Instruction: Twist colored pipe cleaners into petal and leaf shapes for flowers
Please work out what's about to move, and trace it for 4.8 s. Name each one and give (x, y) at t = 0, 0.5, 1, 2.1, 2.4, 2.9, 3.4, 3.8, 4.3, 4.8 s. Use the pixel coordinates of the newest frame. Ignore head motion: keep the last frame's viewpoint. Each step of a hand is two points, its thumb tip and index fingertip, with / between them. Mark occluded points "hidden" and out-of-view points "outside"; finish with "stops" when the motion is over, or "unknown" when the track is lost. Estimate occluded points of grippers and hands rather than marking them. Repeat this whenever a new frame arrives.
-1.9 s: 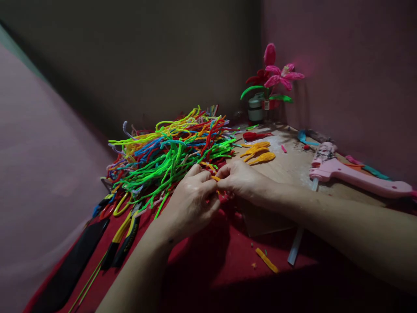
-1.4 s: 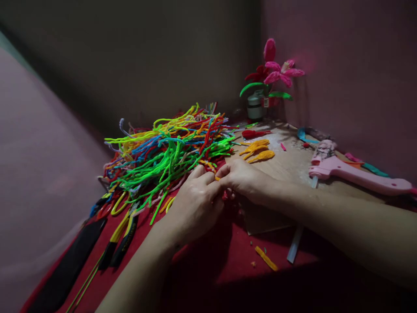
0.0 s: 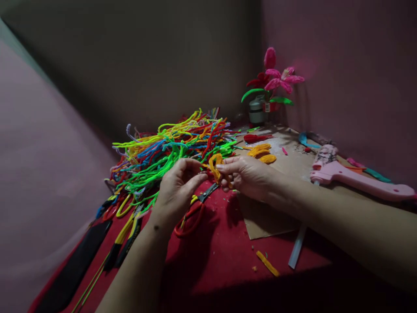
orange pipe cleaner petal: (215, 165) (218, 164) (220, 166) (223, 172) (221, 172) (223, 168) (223, 171) (221, 169) (210, 161) (212, 161)
left hand: (211, 175)/(205, 170) (217, 178)/(217, 181) (222, 191)/(219, 190) (220, 179)/(221, 178) (219, 177)/(218, 176) (221, 179)/(217, 181) (224, 184)/(219, 186) (217, 175)/(217, 181) (212, 174)/(210, 176) (218, 175)/(214, 179)
right hand: (216, 169)/(219, 171) (219, 170)/(219, 166) (220, 172)/(222, 169) (219, 150)/(219, 161) (220, 154)/(222, 162) (221, 147)/(225, 162) (219, 151)/(226, 164) (217, 153)/(224, 168) (213, 170)/(217, 171) (214, 169)/(221, 168)

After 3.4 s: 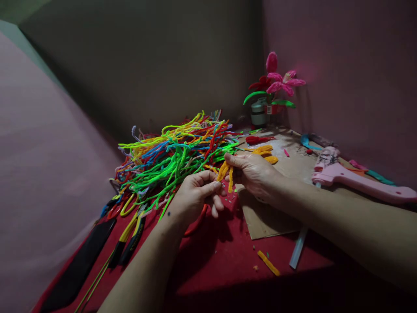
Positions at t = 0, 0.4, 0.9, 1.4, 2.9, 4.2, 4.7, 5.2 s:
orange pipe cleaner petal: (225, 171) (224, 170) (213, 162) (215, 162) (217, 162) (220, 162) (216, 168) (212, 174)
left hand: (226, 184)/(221, 186) (220, 176)/(220, 181) (215, 175)/(213, 176) (221, 176)/(217, 179) (222, 178)/(220, 181) (220, 175)/(211, 169) (218, 176)/(216, 180) (213, 181)/(214, 181)
right hand: (222, 152)/(229, 165) (220, 154)/(226, 169) (216, 170)/(220, 172) (217, 169)/(224, 168) (219, 172)/(223, 175) (222, 170)/(226, 172) (220, 166)/(225, 170) (220, 174)/(216, 180)

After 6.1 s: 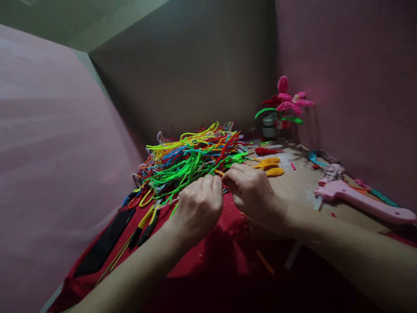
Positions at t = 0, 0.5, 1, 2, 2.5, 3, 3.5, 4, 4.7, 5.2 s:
orange pipe cleaner petal: (220, 174) (216, 186) (221, 175) (223, 167) (223, 170) (224, 172) (224, 173) stops
left hand: (216, 189)/(218, 189) (205, 199)/(205, 206) (212, 188)/(212, 190) (221, 182)/(221, 187) (220, 179)/(221, 184) (224, 183)/(223, 189) (221, 187)/(222, 191) (222, 187)/(223, 191) (220, 184)/(220, 188) (222, 187)/(221, 186)
right hand: (230, 181)/(227, 186) (224, 191)/(219, 198) (220, 179)/(222, 189) (221, 179)/(225, 180) (222, 182)/(225, 180) (226, 179)/(226, 181) (225, 181)/(226, 190) (223, 179)/(226, 192) (223, 185)/(223, 186) (224, 184)/(227, 187)

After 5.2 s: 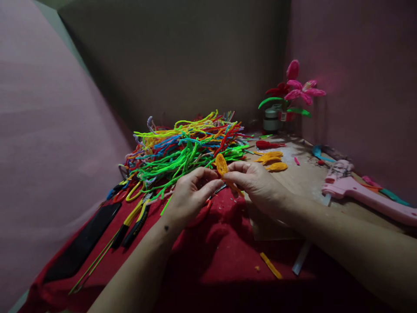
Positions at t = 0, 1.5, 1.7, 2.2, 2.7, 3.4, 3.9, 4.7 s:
orange pipe cleaner petal: (222, 166) (223, 169) (224, 170) (224, 169) (221, 174) (220, 183) stops
left hand: (223, 182)/(221, 181) (230, 185)/(223, 183) (224, 183)/(221, 188) (223, 173)/(224, 183) (221, 182)/(217, 184) (217, 174)/(216, 178) (222, 178)/(222, 185) (220, 176)/(223, 182)
right hand: (225, 179)/(229, 182) (223, 180)/(230, 189) (223, 179)/(233, 189) (223, 178)/(226, 186) (219, 187)/(228, 195) (220, 193)/(228, 200) (222, 193)/(230, 200) (221, 194)/(227, 200)

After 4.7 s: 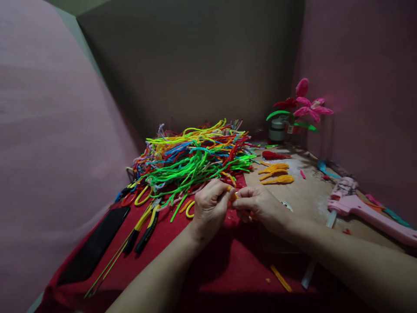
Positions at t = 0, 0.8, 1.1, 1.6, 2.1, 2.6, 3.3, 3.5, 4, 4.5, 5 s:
orange pipe cleaner petal: (234, 197) (234, 194) (236, 186) (236, 185) (235, 183) (231, 181) (232, 179) (233, 179) (232, 182) (235, 185) (244, 193)
left hand: (234, 189)/(236, 195) (235, 188)/(236, 192) (238, 181)/(236, 188) (241, 196)/(234, 190) (237, 191)/(232, 189) (235, 190)/(230, 193) (233, 190)/(230, 188) (232, 192)/(230, 191) (236, 190)/(235, 196) (240, 196)/(239, 201) (246, 205)/(243, 213)
right hand: (234, 205)/(239, 212) (235, 205)/(240, 210) (235, 198)/(241, 203) (239, 200)/(236, 200) (233, 190)/(232, 192) (233, 193)/(236, 193) (234, 191)/(237, 192) (234, 192)/(237, 193) (232, 194)/(237, 196) (235, 188)/(239, 192) (241, 183)/(245, 189)

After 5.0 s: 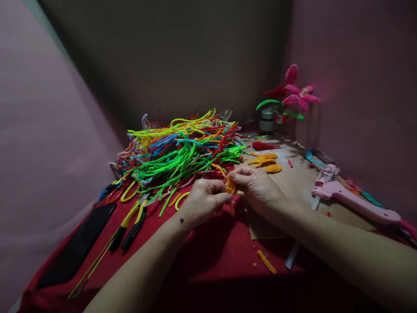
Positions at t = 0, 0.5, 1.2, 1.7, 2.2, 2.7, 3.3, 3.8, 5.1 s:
orange pipe cleaner petal: (231, 184) (224, 179) (226, 177) (231, 182) (228, 185) (227, 183) (229, 185) (228, 187) (228, 179)
left hand: (233, 196)/(230, 204) (227, 191)/(223, 199) (226, 187)/(226, 195) (225, 193)/(224, 198) (231, 194)/(226, 201) (228, 194)/(227, 197) (232, 196)/(227, 204) (231, 199)/(223, 205) (229, 191)/(224, 197)
right hand: (228, 174)/(232, 181) (223, 185)/(228, 182) (228, 188)/(228, 184) (231, 193)/(226, 188) (227, 173)/(225, 182) (227, 171)/(229, 182) (228, 173)/(233, 182) (225, 175)/(230, 185) (222, 183)/(225, 187)

